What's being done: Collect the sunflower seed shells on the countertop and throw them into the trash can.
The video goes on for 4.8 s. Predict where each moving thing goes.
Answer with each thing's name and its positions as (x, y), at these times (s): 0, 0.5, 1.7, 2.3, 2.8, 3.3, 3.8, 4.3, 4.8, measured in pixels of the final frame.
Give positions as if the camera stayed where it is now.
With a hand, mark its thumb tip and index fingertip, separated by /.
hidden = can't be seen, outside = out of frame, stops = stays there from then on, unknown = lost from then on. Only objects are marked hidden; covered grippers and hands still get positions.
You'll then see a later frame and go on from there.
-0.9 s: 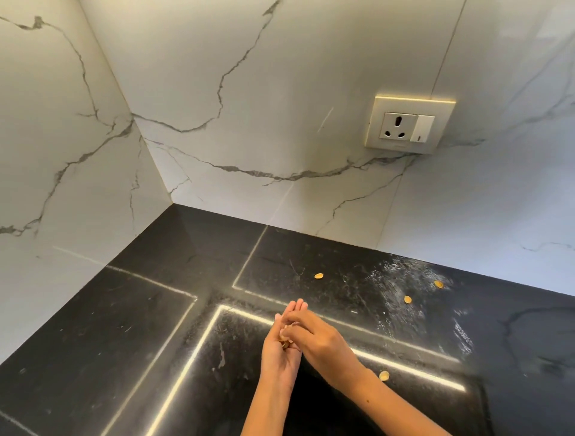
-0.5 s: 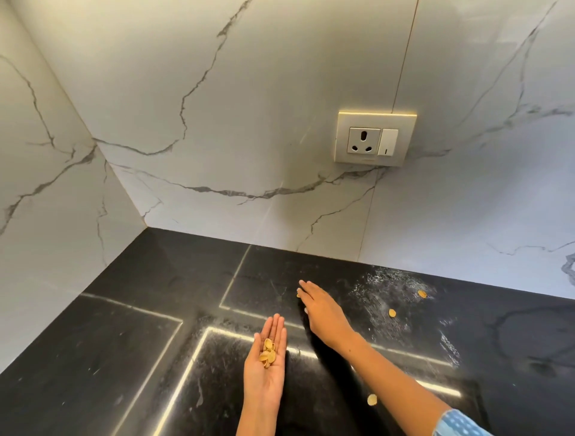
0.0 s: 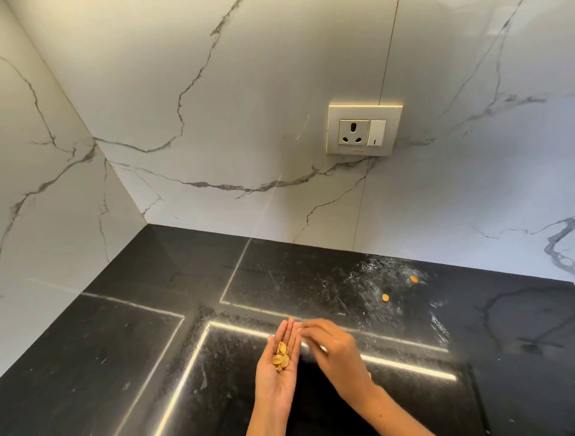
handful of sunflower seed shells: (281, 358) (305, 381) (361, 339) (382, 323) (387, 362) (389, 416) outside hidden hidden
left hand: (276, 337)/(292, 324) (301, 355)/(319, 345) (356, 318)/(373, 312) (375, 303)/(392, 297) (380, 337)/(398, 331) (381, 383)/(404, 371) outside unknown
right hand: (302, 339)/(297, 332) (360, 399)/(358, 383) (393, 313)/(387, 307) (413, 280)/(410, 265) (429, 345)/(420, 338) (428, 424)/(411, 407) outside unknown

